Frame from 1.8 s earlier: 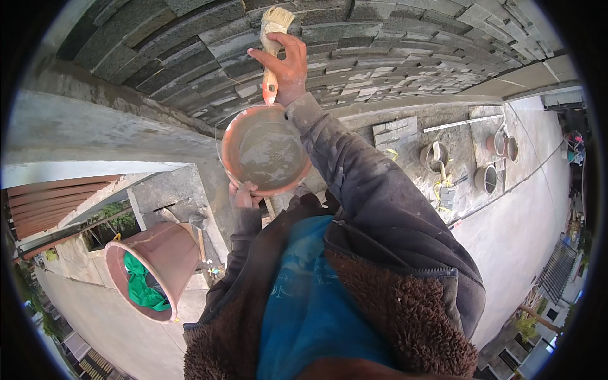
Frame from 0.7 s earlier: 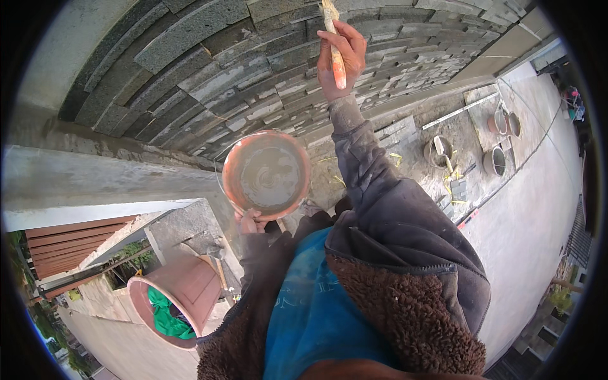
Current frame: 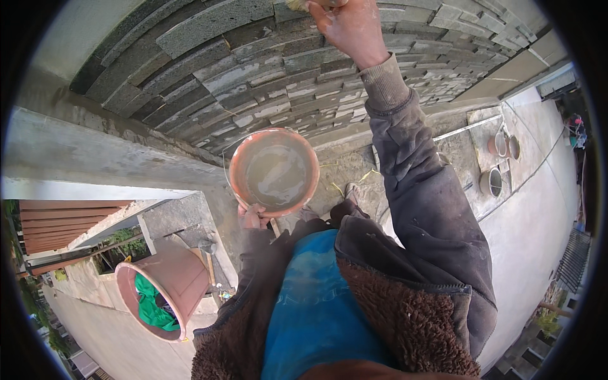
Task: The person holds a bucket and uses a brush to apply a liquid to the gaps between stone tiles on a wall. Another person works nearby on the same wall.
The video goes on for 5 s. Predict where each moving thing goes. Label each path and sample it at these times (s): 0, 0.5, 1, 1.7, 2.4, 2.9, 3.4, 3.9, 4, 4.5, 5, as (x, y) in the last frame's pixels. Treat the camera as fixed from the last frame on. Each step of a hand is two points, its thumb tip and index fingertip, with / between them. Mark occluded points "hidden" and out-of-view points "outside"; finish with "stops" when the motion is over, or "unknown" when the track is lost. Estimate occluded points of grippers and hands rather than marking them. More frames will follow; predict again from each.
small orange bucket: (274, 172) (294, 165) (325, 146) (317, 145) (309, 144) (321, 140) (333, 134) (335, 133) (333, 133) (334, 133) (357, 124)
paintbrush with orange-tipped handle: (313, 4) (418, 29) (347, 153) (400, 32) (359, 38) (390, 45) (434, 13) (442, 22) (382, 5) (396, 22) (376, 117)
left hand: (260, 209)/(250, 195) (275, 201)/(266, 184) (304, 174)/(297, 166) (299, 175)/(291, 166) (293, 176)/(282, 161) (306, 175)/(293, 156) (321, 169)/(307, 151) (321, 166)/(310, 151) (319, 166)/(307, 152) (317, 165)/(305, 149) (340, 154)/(329, 135)
right hand: outside (394, 33)/(395, 26) (346, 153)/(342, 148) (371, 31)/(373, 21) (351, 37)/(354, 32) (388, 38)/(392, 34) (420, 10)/(428, 7) (414, 10)/(418, 3) (378, 13)/(380, 5) (391, 27)/(392, 17) (376, 127)/(370, 121)

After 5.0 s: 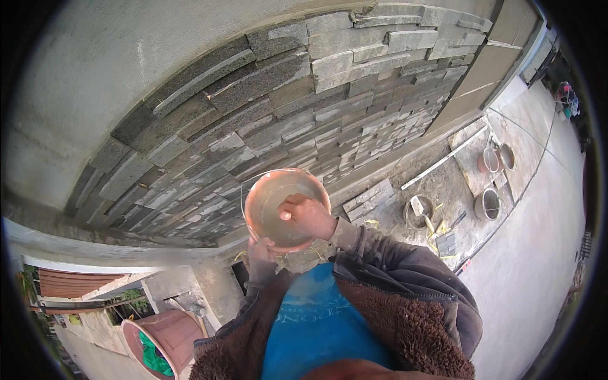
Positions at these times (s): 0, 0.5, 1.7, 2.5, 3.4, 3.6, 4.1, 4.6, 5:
small orange bucket: (287, 209) (302, 204) (298, 206) (308, 196) (289, 207) (298, 205) (311, 195) (303, 200) (287, 214)
paintbrush with orange-tipped handle: (288, 209) (331, 109) (358, 120) (329, 173) (300, 122) (305, 151) (312, 206) (358, 140) (332, 124)
left hand: (270, 243)/(261, 225) (286, 238)/(277, 221) (275, 234)/(269, 220) (295, 223)/(287, 214) (270, 232)/(266, 218) (276, 228)/(272, 216) (289, 219)/(284, 207) (279, 228)/(273, 213) (266, 241)/(260, 226)
right hand: (288, 219)/(281, 215) (315, 117)/(320, 106) (338, 126)/(340, 118) (326, 179)/(320, 173) (295, 126)/(292, 118) (299, 159)/(296, 150) (310, 210)/(306, 202) (343, 140)/(344, 136) (316, 131)/(319, 126)

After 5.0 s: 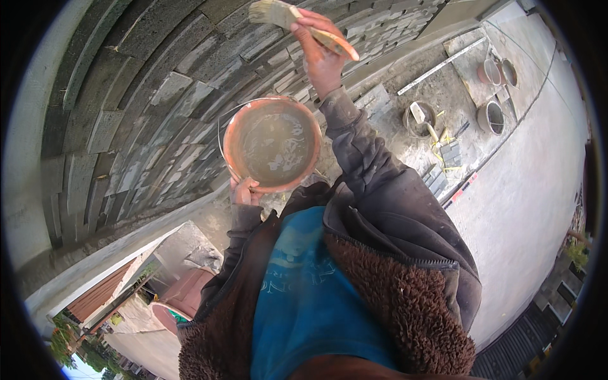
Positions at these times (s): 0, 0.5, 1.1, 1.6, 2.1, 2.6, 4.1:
small orange bucket: (272, 144) (264, 148) (264, 152) (277, 139) (275, 140) (266, 148) (355, 105)
paintbrush with orange-tipped handle: (304, 26) (341, 20) (262, 56) (281, 150) (345, 33) (348, 16) (464, 46)
left hand: (254, 182)/(244, 165) (249, 190)/(237, 170) (250, 190)/(239, 173) (259, 176)/(251, 163) (258, 177)/(249, 162) (253, 187)/(240, 170) (344, 145)/(327, 130)
right hand: (283, 39)/(285, 30) (310, 22)/(314, 16) (260, 56)/(260, 48) (279, 157)/(272, 148) (317, 37)/(319, 30) (319, 21)/(317, 14) (466, 48)/(467, 45)

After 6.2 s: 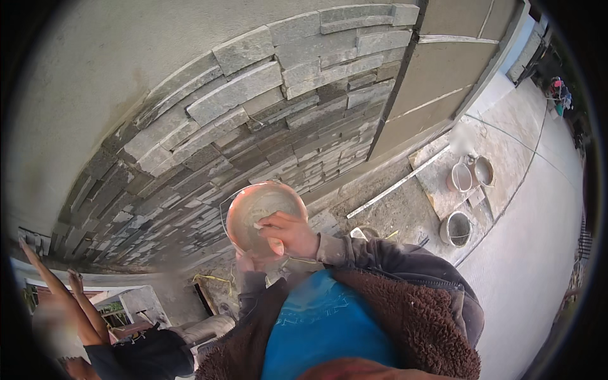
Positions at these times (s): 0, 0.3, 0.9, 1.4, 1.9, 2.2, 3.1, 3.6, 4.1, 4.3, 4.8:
small orange bucket: (267, 219) (265, 220) (247, 231) (242, 235) (241, 239) (247, 231) (238, 235) (241, 238) (239, 244) (244, 240) (245, 230)
paintbrush with orange-tipped handle: (267, 235) (270, 240) (137, 170) (155, 156) (169, 139) (237, 238) (235, 266) (86, 197) (85, 178) (111, 140) (253, 229)
left hand: (251, 251)/(242, 237) (256, 254)/(246, 241) (239, 260)/(231, 253) (234, 266)/(226, 258) (236, 269)/(228, 263) (239, 261)/(233, 255) (233, 262)/(227, 257) (237, 267)/(228, 261) (237, 274)/(229, 267) (240, 270)/(232, 263) (241, 255)/(236, 247)
right hand: (267, 247)/(262, 235) (275, 249)/(264, 242) (142, 187)/(138, 187) (160, 167)/(151, 167) (167, 152)/(157, 147) (238, 244)/(238, 238) (236, 269)/(224, 261) (86, 197)/(73, 201) (89, 181)/(77, 175) (115, 134)/(100, 136) (255, 238)/(257, 227)

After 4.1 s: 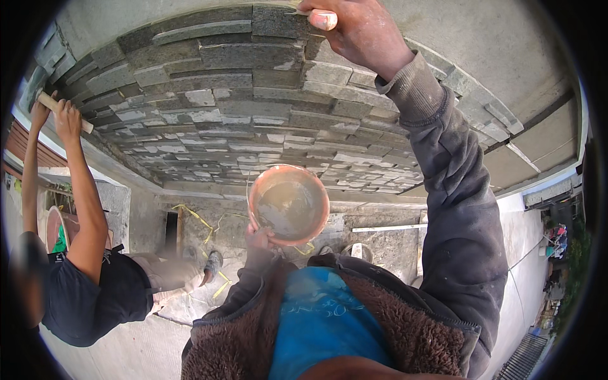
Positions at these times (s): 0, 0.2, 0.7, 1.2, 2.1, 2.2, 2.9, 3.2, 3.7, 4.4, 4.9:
small orange bucket: (289, 204) (296, 203) (315, 195) (311, 194) (312, 200) (314, 201) (302, 201) (297, 198) (295, 198) (287, 203) (284, 209)
paintbrush with orange-tipped handle: (316, 17) (366, 29) (319, 198) (321, 205) (337, 211) (331, 217) (330, 214) (325, 206) (310, 212) (365, 150) (224, 27)
left hand: (269, 232)/(262, 220) (275, 229)/(267, 218) (296, 216)/(291, 205) (292, 215)/(286, 206) (297, 223)/(289, 214) (297, 226)/(289, 218) (285, 223)/(278, 215) (279, 218)/(273, 209) (278, 217)/(272, 207) (267, 230)/(260, 218) (264, 233)/(256, 224)
right hand: (323, 26)/(303, 2) (373, 31)/(361, 14) (316, 207)/(323, 198) (312, 207)/(309, 203) (330, 214)/(325, 209) (330, 220)/(325, 215) (321, 213)/(318, 208) (312, 207)/(309, 203) (306, 211)/(303, 206) (345, 151)/(350, 141) (241, 24)/(232, 15)

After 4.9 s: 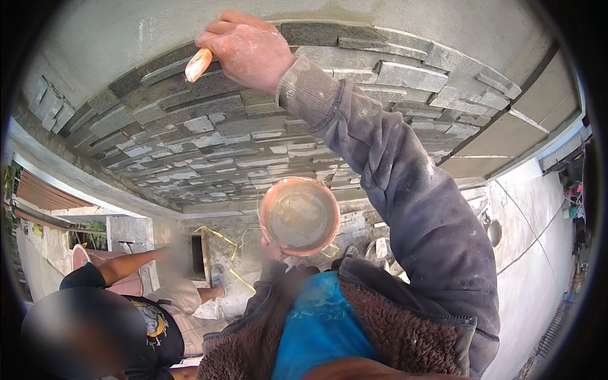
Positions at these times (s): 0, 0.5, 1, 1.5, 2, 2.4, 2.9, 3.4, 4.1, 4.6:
small orange bucket: (299, 216) (312, 213) (329, 209) (340, 198) (332, 201) (329, 201) (313, 204) (312, 204) (322, 204) (324, 206)
paintbrush with orange-tipped handle: (202, 59) (344, 39) (436, 86) (356, 200) (352, 215) (344, 220) (390, 137) (410, 83) (461, 74) (478, 66)
left hand: (283, 242)/(275, 234) (293, 241)/(286, 229) (311, 233)/(305, 223) (320, 223)/(312, 212) (312, 225)/(305, 215) (308, 227)/(302, 218) (292, 232)/(285, 219) (291, 231)/(284, 217) (302, 229)/(295, 214) (303, 232)/(294, 214)
right hand: (217, 52)/(207, 46) (336, 42)/(321, 27) (421, 92)/(419, 81) (345, 206)/(349, 201) (350, 221)/(346, 210) (345, 222)/(339, 216) (374, 143)/(375, 131) (394, 84)/(393, 69) (435, 64)/(435, 56) (463, 68)/(464, 61)

